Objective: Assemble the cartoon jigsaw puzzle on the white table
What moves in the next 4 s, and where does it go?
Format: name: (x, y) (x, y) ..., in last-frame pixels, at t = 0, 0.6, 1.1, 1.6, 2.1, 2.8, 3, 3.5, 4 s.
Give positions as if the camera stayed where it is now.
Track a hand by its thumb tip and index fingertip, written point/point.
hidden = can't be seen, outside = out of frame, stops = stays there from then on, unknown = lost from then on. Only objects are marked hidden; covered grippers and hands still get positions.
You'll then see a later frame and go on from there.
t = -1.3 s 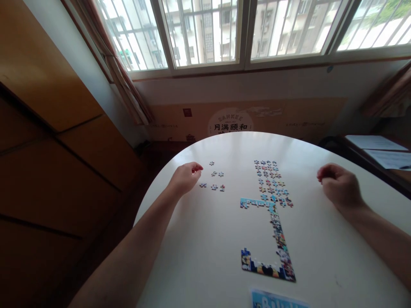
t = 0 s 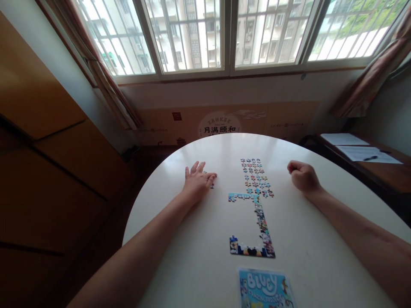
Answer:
light blue jigsaw edge piece: (214, 176) (219, 200) (220, 204) (225, 210) (234, 211) (237, 211) stops
left hand: (214, 176)/(216, 176) (217, 205)/(221, 201) (217, 204)/(219, 205) (222, 212)/(223, 211) (229, 202)/(227, 202) (231, 211)/(230, 213) (232, 213)/(232, 214) (233, 213)/(233, 212) (228, 212)/(230, 212)
right hand: (293, 175)/(291, 175) (293, 176)/(290, 177) (290, 177)/(283, 180) (257, 203)/(249, 212) (247, 210)/(240, 211) (241, 211)/(239, 213) (242, 212)/(241, 213) (240, 209)/(242, 213) (239, 216)/(237, 213)

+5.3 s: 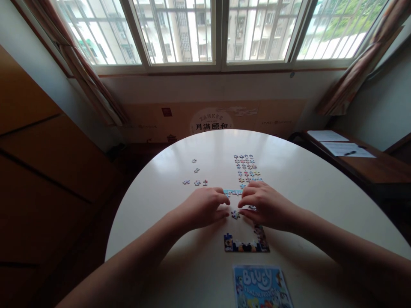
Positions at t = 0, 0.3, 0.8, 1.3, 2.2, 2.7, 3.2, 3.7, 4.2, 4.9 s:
light blue jigsaw edge piece: (236, 215) (237, 216) (232, 221) (233, 208) (229, 204) (226, 202) stops
left hand: (227, 213)/(230, 210) (232, 217)/(235, 218) (229, 224)/(228, 222) (230, 208)/(233, 211) (227, 198)/(227, 197) (215, 196)/(225, 197) (217, 199)/(225, 201) stops
right hand: (241, 211)/(240, 212) (248, 195)/(248, 200) (243, 206)/(245, 210) (242, 208)/(234, 210) (237, 208)/(233, 210) (232, 204)/(228, 206) (228, 204)/(226, 208) (229, 204)/(225, 206) (233, 208)/(225, 206) (259, 180)/(250, 182)

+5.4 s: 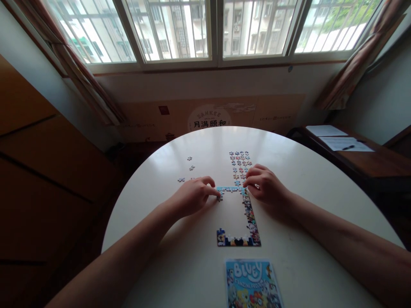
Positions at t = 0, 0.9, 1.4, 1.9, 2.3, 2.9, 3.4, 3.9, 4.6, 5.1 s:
pale multicolored jigsaw edge piece: (192, 168) (192, 168) (192, 168) (192, 168) (192, 168) (192, 169) hidden hidden (167, 184) (224, 197)
left hand: (208, 192)/(222, 199) (212, 196)/(218, 200) (211, 194)/(219, 200) (185, 168)/(192, 169) (172, 168)/(178, 168) (185, 171)/(191, 168) (175, 171)/(177, 173) (167, 175)/(170, 173) (167, 187)/(167, 185) (223, 197)/(223, 194)
right hand: (249, 183)/(243, 190) (250, 184)/(244, 192) (250, 186)/(245, 193) (253, 178)/(247, 185) (251, 179)/(247, 186) (251, 178)/(247, 185) (251, 180)/(246, 187) (250, 180)/(246, 187) (247, 183)/(244, 189) (234, 199)/(229, 201)

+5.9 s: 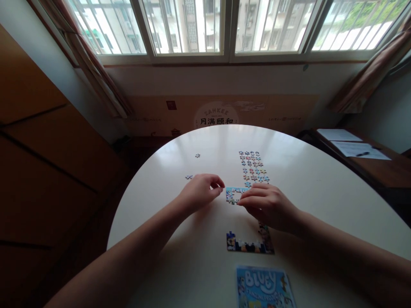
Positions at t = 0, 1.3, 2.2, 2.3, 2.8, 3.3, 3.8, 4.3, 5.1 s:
left hand: (223, 192)/(226, 191) (228, 197)/(230, 197) (225, 193)/(223, 191) (225, 198)/(222, 195) (226, 205)/(222, 199) (226, 196)/(220, 198) (232, 201)/(220, 200) (210, 170)/(205, 179) (193, 157)/(189, 152)
right hand: (243, 204)/(239, 207) (236, 207)/(230, 209) (254, 189)/(246, 190) (260, 183)/(252, 185) (264, 181)/(257, 183) (265, 180)/(257, 182) (262, 181)/(255, 182) (262, 181)/(255, 182) (263, 176)/(257, 178)

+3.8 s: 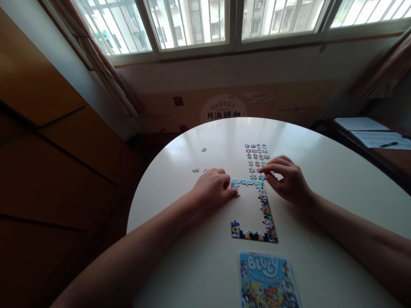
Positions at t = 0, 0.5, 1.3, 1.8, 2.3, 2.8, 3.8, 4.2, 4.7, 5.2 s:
dark patterned jigsaw edge piece: (204, 150) (204, 150) (204, 150) (202, 148) (203, 149) (207, 147) (216, 143) (260, 168) (257, 175) (246, 190)
left hand: (236, 192)/(225, 191) (214, 162)/(209, 172) (198, 151)/(195, 146) (201, 146)/(199, 145) (203, 149)/(202, 148) (205, 149)/(203, 147) (217, 143)/(217, 141) (260, 167)/(265, 166) (261, 173)/(265, 170) (239, 169)/(241, 171)
right hand: (266, 173)/(258, 174) (266, 173)/(258, 174) (268, 168)/(261, 170) (268, 168)/(261, 171) (270, 168)/(262, 173) (273, 170)/(264, 175) (269, 172)/(260, 173) (261, 180)/(260, 176) (260, 182)/(259, 182) (250, 197)/(248, 198)

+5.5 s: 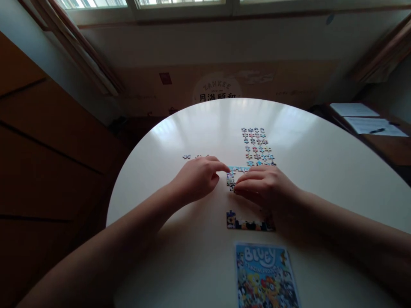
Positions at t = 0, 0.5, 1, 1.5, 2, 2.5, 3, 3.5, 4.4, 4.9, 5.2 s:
left hand: (214, 176)/(230, 176) (220, 179)/(232, 185) (221, 180)/(231, 185) (216, 178)/(231, 183) (229, 184)/(230, 184) (228, 183)/(229, 184) (230, 184)/(232, 183) (229, 183)/(233, 184) (178, 135)/(183, 135) (207, 162)/(208, 160) (207, 165)/(210, 165)
right hand: (239, 193)/(237, 195) (235, 192)/(231, 195) (234, 192)/(231, 194) (248, 179)/(238, 181) (246, 185)/(238, 188) (242, 193)/(237, 196) (245, 193)/(240, 197) (246, 193)/(241, 197) (258, 170)/(253, 178) (258, 169)/(254, 178) (258, 170)/(256, 180)

